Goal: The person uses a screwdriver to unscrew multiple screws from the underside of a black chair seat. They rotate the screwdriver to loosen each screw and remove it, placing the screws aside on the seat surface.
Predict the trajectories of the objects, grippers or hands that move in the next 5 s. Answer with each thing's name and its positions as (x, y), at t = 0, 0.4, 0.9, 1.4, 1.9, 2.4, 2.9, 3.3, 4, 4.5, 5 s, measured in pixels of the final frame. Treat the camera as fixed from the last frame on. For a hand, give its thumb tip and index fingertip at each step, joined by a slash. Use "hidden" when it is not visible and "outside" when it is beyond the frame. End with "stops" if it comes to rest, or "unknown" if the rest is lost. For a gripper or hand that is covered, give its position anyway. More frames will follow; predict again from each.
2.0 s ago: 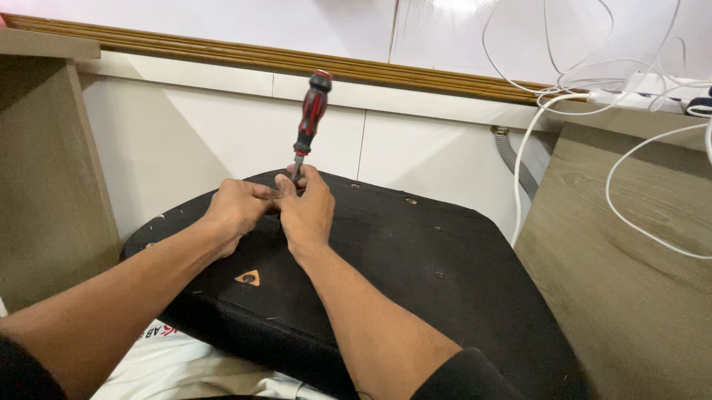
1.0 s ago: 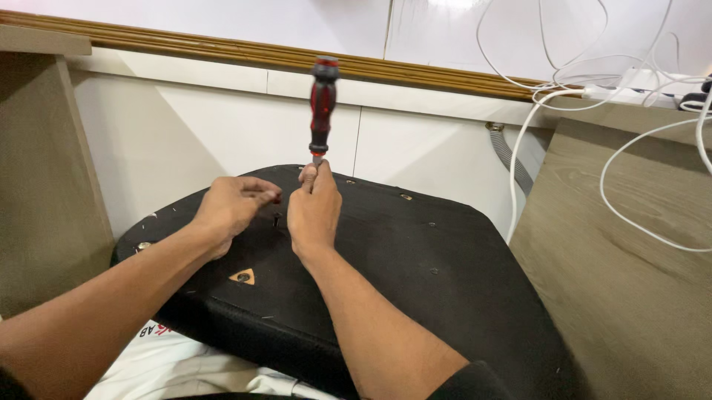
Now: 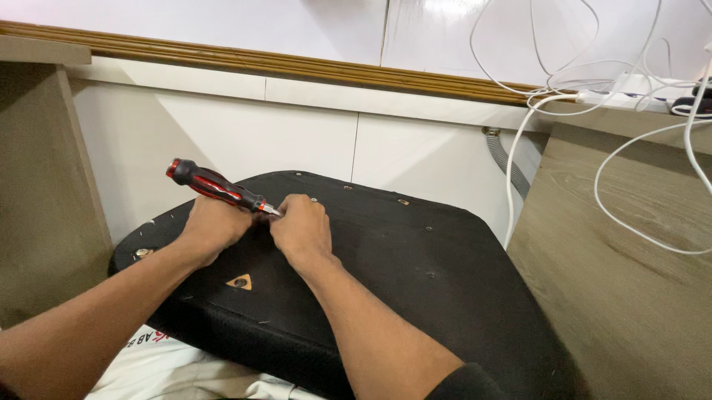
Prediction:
red and black screwdriver: (234, 196) (233, 197) (252, 198) (255, 199) (275, 207) (268, 219) (261, 234) stops
black screw: hidden hidden hidden hidden (292, 236) hidden hidden hidden (297, 251) (297, 251) hidden
left hand: (254, 214)/(245, 221) (255, 216)/(257, 221) (246, 183)/(248, 194) (256, 178)/(266, 200) (245, 177)/(257, 188) (257, 185)/(267, 197) (250, 151)/(261, 167) (282, 154)/(283, 187) (260, 225)/(263, 221) (257, 224)/(263, 219) (268, 229)/(277, 217)
right hand: (273, 220)/(279, 218) (274, 229)/(273, 229) (275, 233)/(281, 228) (270, 230)/(280, 226) (303, 226)/(308, 224) (286, 228)/(282, 217) (281, 234)/(279, 235) (274, 223)/(275, 208) (288, 216)/(282, 208) (281, 220)/(285, 213) (287, 216)/(288, 213)

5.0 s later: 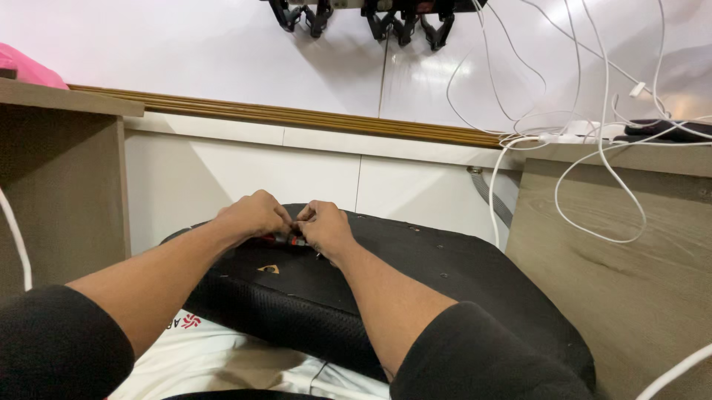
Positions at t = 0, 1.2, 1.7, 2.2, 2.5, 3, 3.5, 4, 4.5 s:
left hand: (282, 236)/(289, 227) (285, 219)/(294, 208) (290, 218)/(294, 209) (288, 217)/(295, 210) (284, 222)/(294, 215) (290, 215)/(294, 207) (280, 218)/(293, 211) (276, 223)/(290, 222) (292, 231)/(283, 217)

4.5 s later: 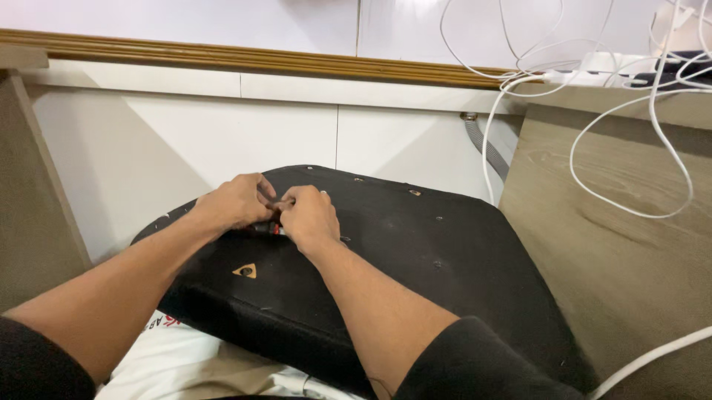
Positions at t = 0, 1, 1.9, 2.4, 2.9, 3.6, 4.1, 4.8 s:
left hand: (279, 213)/(268, 197) (263, 212)/(266, 199) (257, 199)/(267, 194) (257, 193)/(267, 193) (256, 191)/(266, 192) (259, 192)/(267, 193) (257, 190)/(266, 192) (256, 189)/(251, 190)
right hand: (284, 208)/(284, 207) (272, 205)/(284, 202) (275, 214)/(280, 208) (275, 205)/(286, 207) (274, 211)/(273, 203) (267, 214)/(280, 211) (265, 211)/(283, 214) (281, 197)/(284, 198)

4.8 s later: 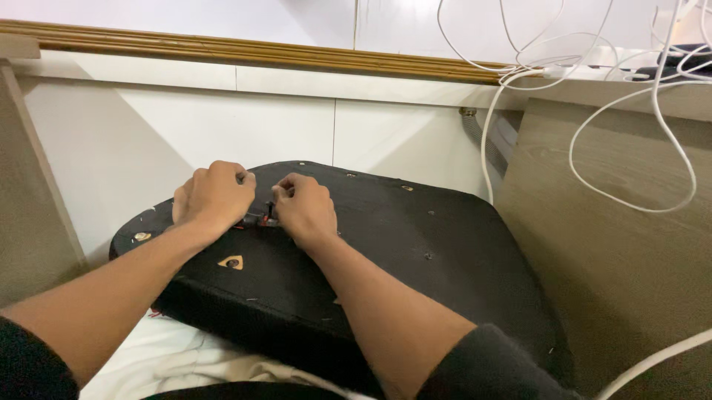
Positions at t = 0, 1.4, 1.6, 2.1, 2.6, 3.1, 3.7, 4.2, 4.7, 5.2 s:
red and black screwdriver: (255, 221) (319, 148) (332, 150) (307, 124) (284, 115) (272, 115) (291, 117) (288, 119) (280, 117) (258, 115)
left hand: (250, 178)/(245, 180) (277, 210)/(279, 198) (273, 208)/(281, 196) (268, 213)/(290, 189) (280, 196)/(276, 198) (270, 197)/(276, 193) (267, 206)/(281, 189) (270, 205)/(283, 188) (270, 198)/(279, 191) (270, 194)/(275, 186)
right hand: (276, 187)/(279, 188) (311, 174)/(304, 171) (312, 169)/(309, 172) (292, 154)/(287, 153) (271, 149)/(267, 149) (266, 156)/(269, 156) (278, 154)/(284, 157) (273, 154)/(278, 159) (268, 153)/(268, 163) (257, 161)/(269, 165)

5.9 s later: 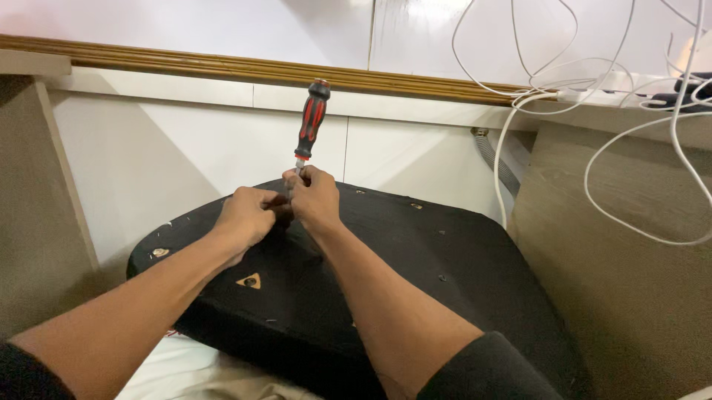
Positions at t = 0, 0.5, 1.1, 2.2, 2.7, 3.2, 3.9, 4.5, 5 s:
red and black screwdriver: (307, 140) (308, 143) (277, 137) (295, 144) (299, 147) (315, 149) (285, 142) (271, 143) (284, 145)
left hand: (288, 211)/(290, 207) (287, 215)/(289, 206) (289, 212)/(294, 213) (280, 215)/(280, 213) (279, 214)/(283, 213) (280, 212)/(284, 211) (277, 212)/(286, 214) (279, 212)/(278, 210) (272, 214)/(281, 208)
right hand: (285, 172)/(285, 179) (285, 176)/(284, 182) (277, 178)/(272, 180) (281, 187)/(285, 191) (282, 183)/(283, 191) (285, 186)/(284, 193) (274, 175)/(267, 181) (269, 184)/(276, 188) (271, 184)/(280, 190)

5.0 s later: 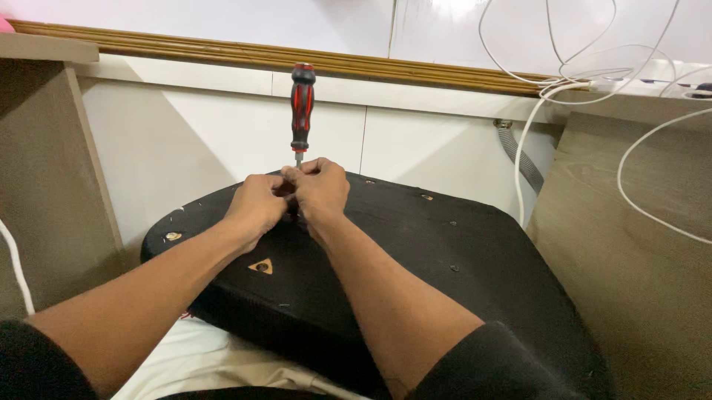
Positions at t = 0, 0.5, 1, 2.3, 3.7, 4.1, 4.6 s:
red and black screwdriver: (300, 131) (305, 133) (286, 131) (297, 136) (302, 137) (300, 135) (296, 131)
left hand: (288, 200)/(296, 194) (296, 197)/(300, 196) (288, 199)/(294, 200) (291, 204)/(294, 202) (293, 201)/(304, 196) (299, 201)/(305, 205) (301, 193)/(304, 202)
right hand: (287, 170)/(296, 177) (293, 175)/(302, 182) (281, 169)/(288, 177) (289, 176)/(300, 183) (288, 165)/(290, 174) (290, 145)/(298, 143) (285, 136)/(284, 132)

